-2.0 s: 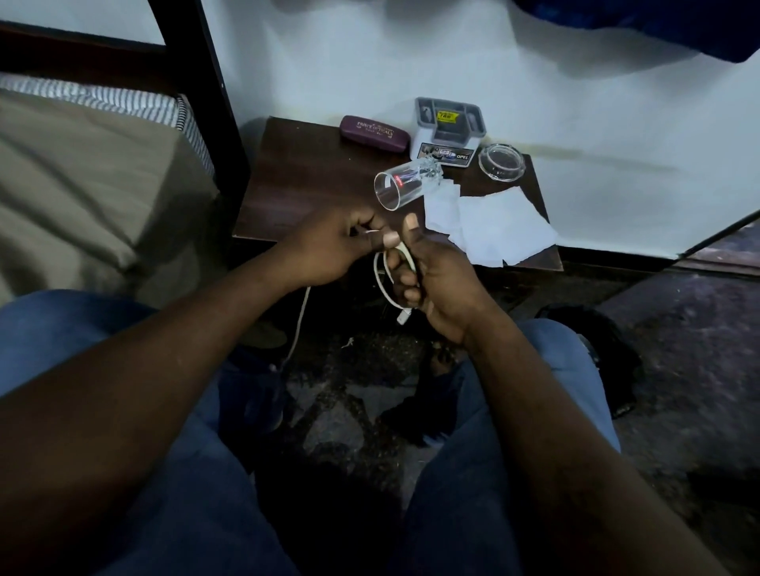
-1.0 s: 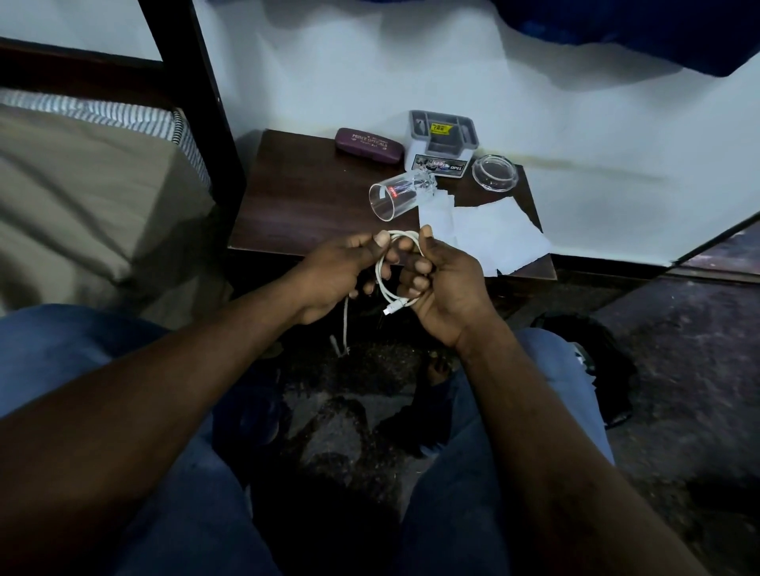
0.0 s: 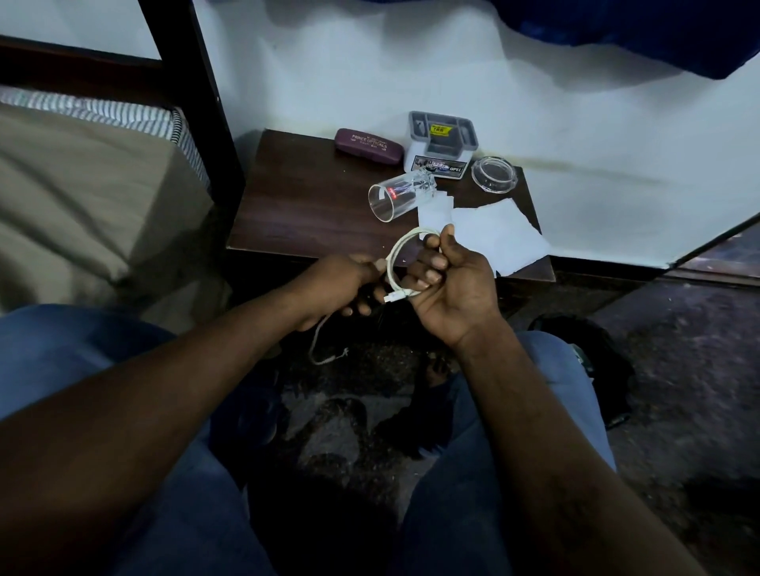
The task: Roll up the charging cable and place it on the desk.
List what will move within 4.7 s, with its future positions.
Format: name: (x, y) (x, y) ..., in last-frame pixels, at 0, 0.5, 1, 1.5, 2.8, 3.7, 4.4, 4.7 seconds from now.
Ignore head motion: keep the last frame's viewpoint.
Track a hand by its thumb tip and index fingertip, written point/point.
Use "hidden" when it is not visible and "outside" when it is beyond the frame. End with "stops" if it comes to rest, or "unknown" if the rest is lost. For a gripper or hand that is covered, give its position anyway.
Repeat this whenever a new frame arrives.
white charging cable: (407, 261) (427, 272) (393, 275) (379, 283) (396, 239) (389, 234) (386, 228) (384, 229)
left hand: (384, 258)/(393, 279) (404, 328)/(399, 329) (381, 262)/(381, 256) (379, 242)/(379, 261) (370, 229)/(379, 245) (359, 249)/(366, 246) (367, 245)/(363, 239) (359, 248)/(366, 244)
right hand: (442, 226)/(431, 244) (449, 239)/(433, 231) (390, 249)/(379, 274) (391, 234)/(381, 265) (433, 225)/(410, 241) (411, 237)/(393, 246) (406, 237)/(386, 252) (403, 237)/(383, 251)

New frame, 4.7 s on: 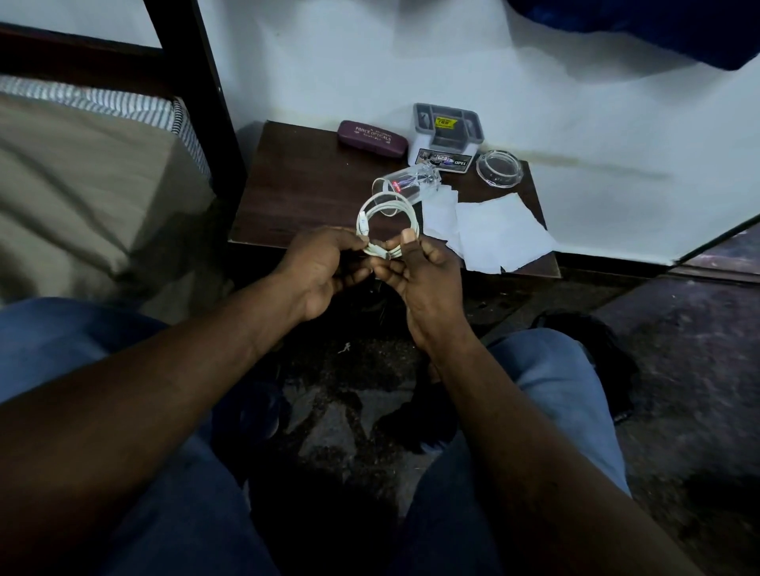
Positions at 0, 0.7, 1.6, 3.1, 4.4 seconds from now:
white charging cable: (388, 224) (374, 234) (396, 224) (368, 236) (382, 245)
left hand: (363, 243)/(370, 239) (357, 198)/(354, 214) (369, 244)/(374, 240) (356, 245)/(357, 242) (375, 270)/(366, 254)
right hand: (408, 232)/(387, 247) (397, 235)/(380, 255) (421, 228)/(402, 240) (385, 243)/(374, 258) (388, 257)/(394, 258)

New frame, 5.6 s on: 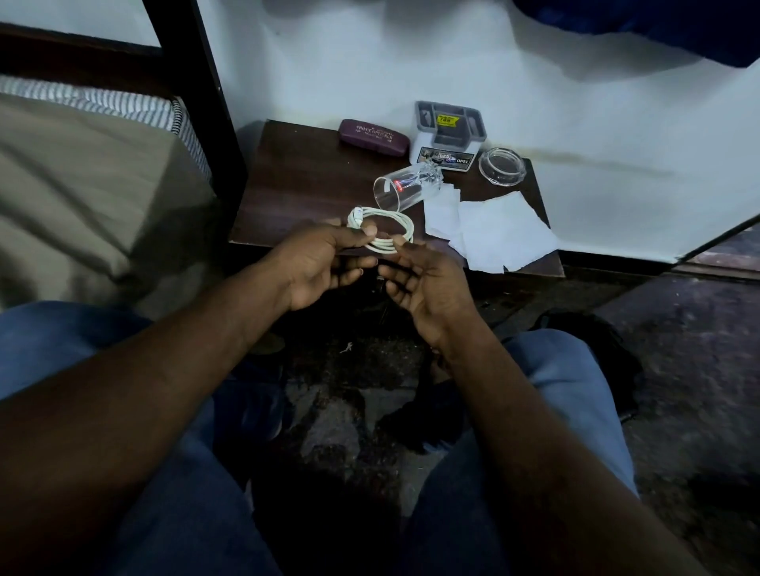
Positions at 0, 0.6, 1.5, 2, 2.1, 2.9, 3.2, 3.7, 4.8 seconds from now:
white charging cable: (381, 230) (386, 234) (376, 245) (392, 240) (393, 239) (384, 241) (375, 242) (394, 227) (415, 230)
left hand: (377, 232)/(375, 224) (376, 237)/(379, 229) (339, 270)/(338, 259) (344, 244)/(353, 239) (358, 245)/(360, 242) (363, 234)/(359, 224) (353, 237)/(359, 231) (360, 227)/(368, 221) (380, 262)/(389, 250)
right hand: (395, 244)/(394, 243) (394, 248)/(388, 253) (393, 254)/(392, 252) (409, 252)/(406, 250) (409, 250)/(407, 249) (392, 254)/(391, 257) (386, 260)/(384, 257) (402, 245)/(399, 241) (427, 241)/(425, 243)

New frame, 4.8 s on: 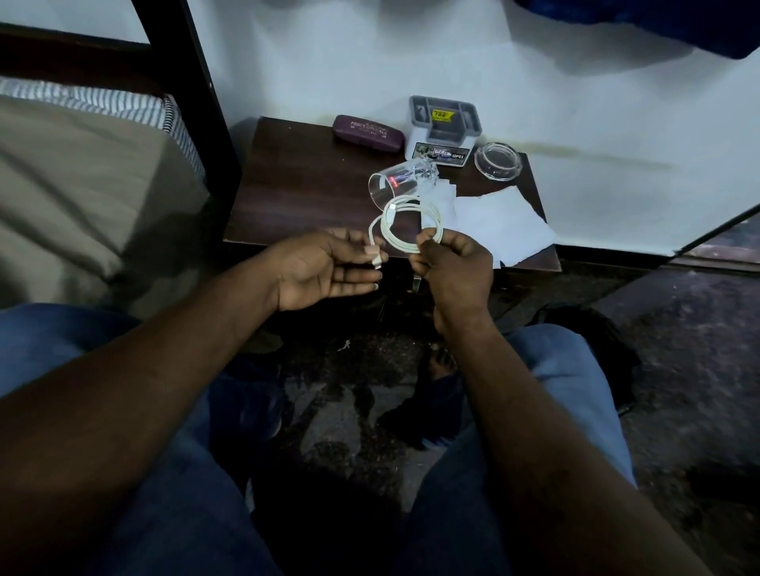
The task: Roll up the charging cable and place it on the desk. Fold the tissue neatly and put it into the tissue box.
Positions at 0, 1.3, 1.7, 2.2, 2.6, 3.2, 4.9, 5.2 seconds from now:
white charging cable: (408, 226) (382, 228) (390, 223) (380, 230) (377, 219) (377, 201) hidden (292, 129)
left hand: (374, 258)/(383, 246) (361, 240)/(377, 234) (376, 257)/(383, 245) (357, 221)/(362, 216) (361, 222)/(357, 216) (358, 208)/(354, 204) unknown
right hand: (421, 236)/(420, 239) (392, 243)/(393, 244) (398, 236)/(399, 234) (391, 241)/(390, 239) (391, 233)/(397, 231) (382, 215)/(392, 206) (317, 158)/(325, 163) (327, 156)/(333, 165)

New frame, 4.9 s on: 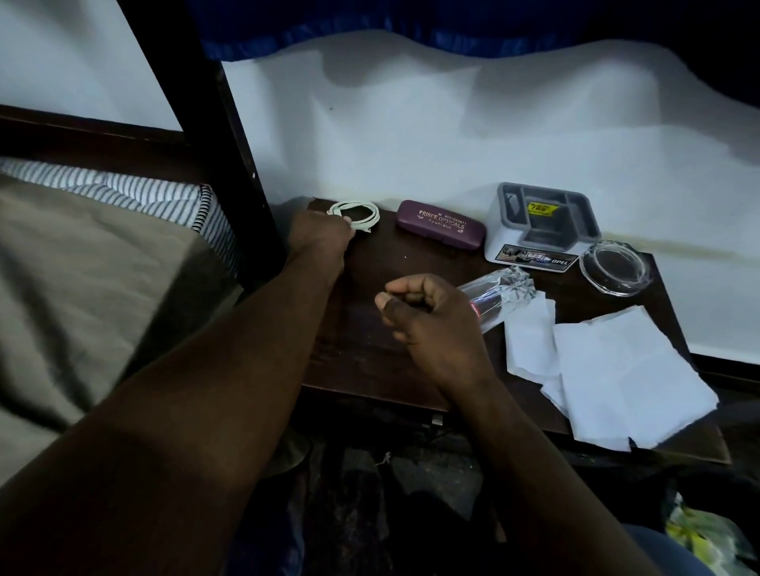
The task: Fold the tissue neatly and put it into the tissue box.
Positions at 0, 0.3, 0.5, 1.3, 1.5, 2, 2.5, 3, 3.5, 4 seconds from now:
flat white tissue: (627, 375) (627, 375) (627, 375) (627, 375) (627, 375) (627, 375) (627, 375) (632, 375) (627, 385) (639, 406)
right hand: (375, 295)/(385, 291) (389, 298)/(396, 296) (400, 301)/(407, 298) (491, 376)/(487, 367) (531, 384)/(529, 373) (544, 409)/(551, 386) (579, 417)/(588, 396) (606, 448)/(611, 403) (625, 440)/(657, 395) (664, 437)/(697, 423)

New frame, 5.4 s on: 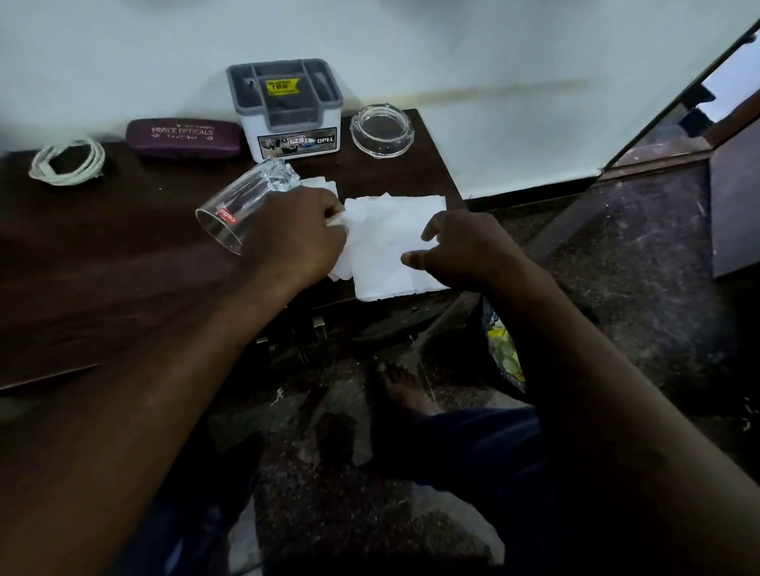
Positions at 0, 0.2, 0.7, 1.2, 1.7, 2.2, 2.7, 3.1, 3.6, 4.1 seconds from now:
thin white tissue sheet: (323, 194) (358, 193) (398, 202) (399, 207) (395, 215) (408, 236) (401, 238) (412, 221) (419, 223) (404, 247)
small folded white tissue: (342, 267) (342, 267) hidden hidden hidden hidden (345, 256) (345, 239) (333, 187) (319, 177)
left hand: (343, 224)/(344, 219) (355, 199)/(352, 200) (391, 229)/(370, 224) (382, 223)/(377, 223) (382, 195)/(373, 215) (388, 275)/(371, 270) (346, 276)/(328, 247) (338, 253)/(329, 250) (307, 172)/(305, 180) (286, 167)/(293, 140)
right hand: (401, 258)/(425, 241) (393, 208)/(421, 225) (399, 185)/(398, 202) (416, 177)/(419, 201) (432, 186)/(434, 195) (449, 209)/(452, 214) (446, 195)/(444, 195) (448, 149)/(448, 154) (462, 155)/(463, 158) (432, 205)/(437, 205)

